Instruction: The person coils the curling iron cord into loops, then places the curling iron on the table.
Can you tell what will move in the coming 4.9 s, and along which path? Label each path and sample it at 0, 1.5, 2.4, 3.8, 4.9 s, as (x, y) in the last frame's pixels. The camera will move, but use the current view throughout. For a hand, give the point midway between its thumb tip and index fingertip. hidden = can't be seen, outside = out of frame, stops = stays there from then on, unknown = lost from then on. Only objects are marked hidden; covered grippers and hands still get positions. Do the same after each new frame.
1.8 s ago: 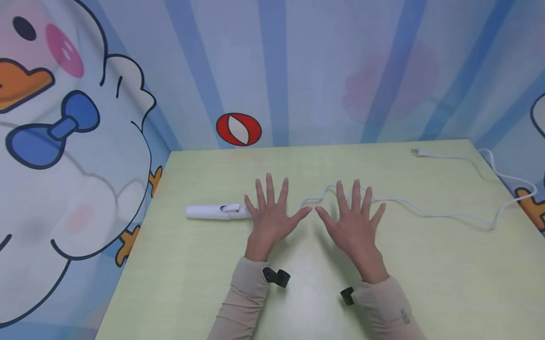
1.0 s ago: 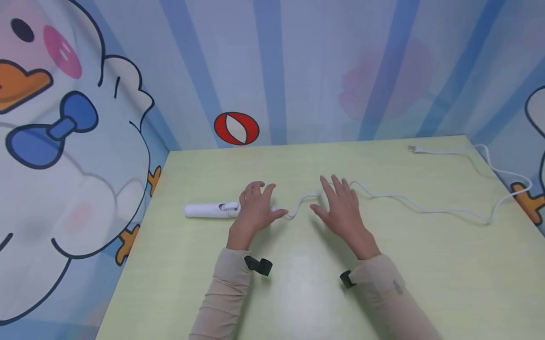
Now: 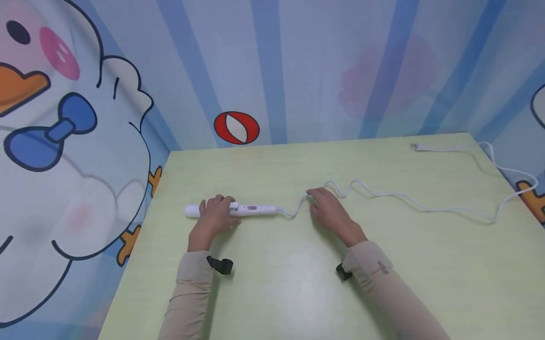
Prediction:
white curling iron with cord: (232, 210) (237, 196) (261, 206) (255, 184) (262, 202)
left hand: (240, 208) (241, 196) (265, 207) (260, 186) (270, 205)
right hand: (306, 196) (300, 194) (297, 190) (297, 193) (310, 187)

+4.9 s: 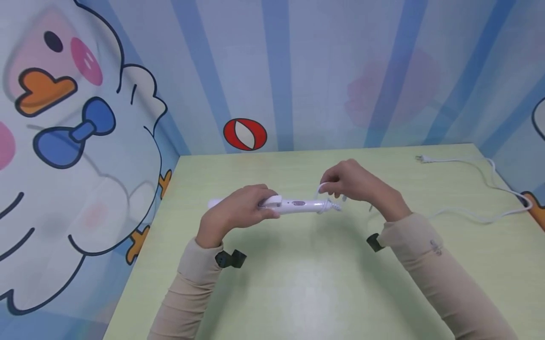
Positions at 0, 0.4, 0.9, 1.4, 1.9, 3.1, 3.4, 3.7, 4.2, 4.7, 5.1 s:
white curling iron with cord: (269, 204) (267, 201) (262, 185) (263, 182) (269, 190) (267, 198) (264, 188) (263, 184) (267, 188) (273, 197) (275, 199)
left hand: (277, 208) (275, 203) (268, 188) (269, 186) (275, 193) (276, 200) (272, 191) (271, 187) (275, 190) (280, 200) (282, 204)
right hand: (316, 191) (311, 189) (307, 186) (306, 190) (312, 192) (308, 188) (305, 188) (304, 192) (309, 192) (315, 182) (315, 180)

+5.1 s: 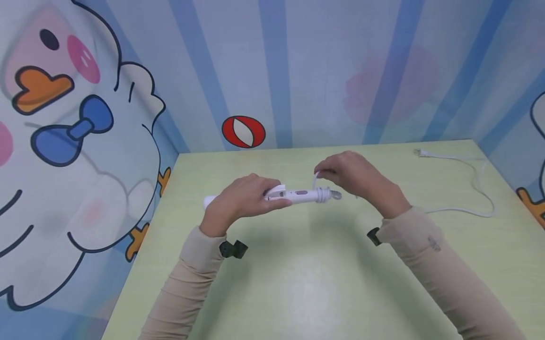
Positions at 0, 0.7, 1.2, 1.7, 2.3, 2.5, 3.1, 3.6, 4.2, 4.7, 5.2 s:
white curling iron with cord: (272, 196) (267, 184) (268, 183) (271, 188) (276, 194) (277, 197) (275, 194) (267, 182) (271, 181) (275, 187) (279, 196)
left hand: (280, 201) (276, 185) (278, 183) (279, 191) (281, 199) (284, 203) (282, 197) (274, 184) (279, 183) (283, 190) (286, 199)
right hand: (313, 177) (308, 180) (305, 184) (310, 185) (315, 175) (317, 172) (314, 174) (306, 183) (305, 188) (312, 187) (312, 181)

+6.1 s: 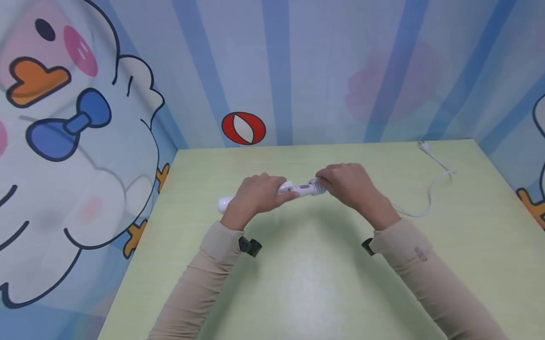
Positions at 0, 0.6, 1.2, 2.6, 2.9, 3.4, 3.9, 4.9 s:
white curling iron with cord: (278, 194) (273, 179) (276, 178) (292, 196) (292, 199) (286, 189) (283, 178) (286, 186)
left hand: (288, 193) (280, 179) (284, 180) (303, 198) (301, 202) (294, 188) (291, 176) (293, 183)
right hand: (314, 180) (310, 182) (307, 186) (325, 176) (325, 171) (319, 178) (312, 184) (313, 182)

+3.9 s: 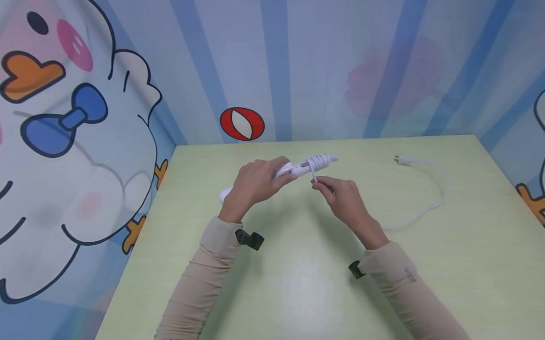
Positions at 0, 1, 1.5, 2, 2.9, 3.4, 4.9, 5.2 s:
white curling iron with cord: (280, 175) (284, 184) (288, 191) (286, 199) (287, 206) (280, 196) (287, 175) (289, 179)
left hand: (289, 174) (290, 180) (295, 187) (293, 198) (294, 207) (289, 194) (296, 173) (297, 176)

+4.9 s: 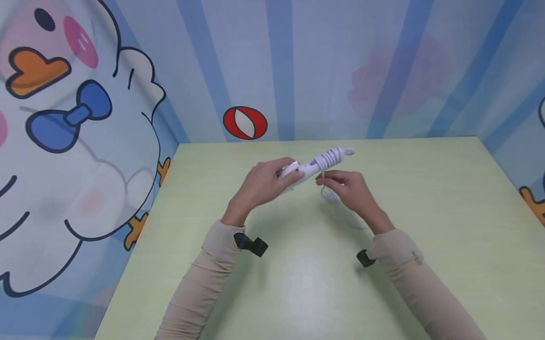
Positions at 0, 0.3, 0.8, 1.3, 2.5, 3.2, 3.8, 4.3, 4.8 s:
white curling iron with cord: (290, 175) (291, 179) (290, 188) (294, 201) (287, 190) (287, 173) (289, 174) (291, 180) (294, 190)
left hand: (298, 173) (299, 176) (297, 187) (300, 201) (294, 188) (292, 169) (296, 170) (299, 177) (299, 189)

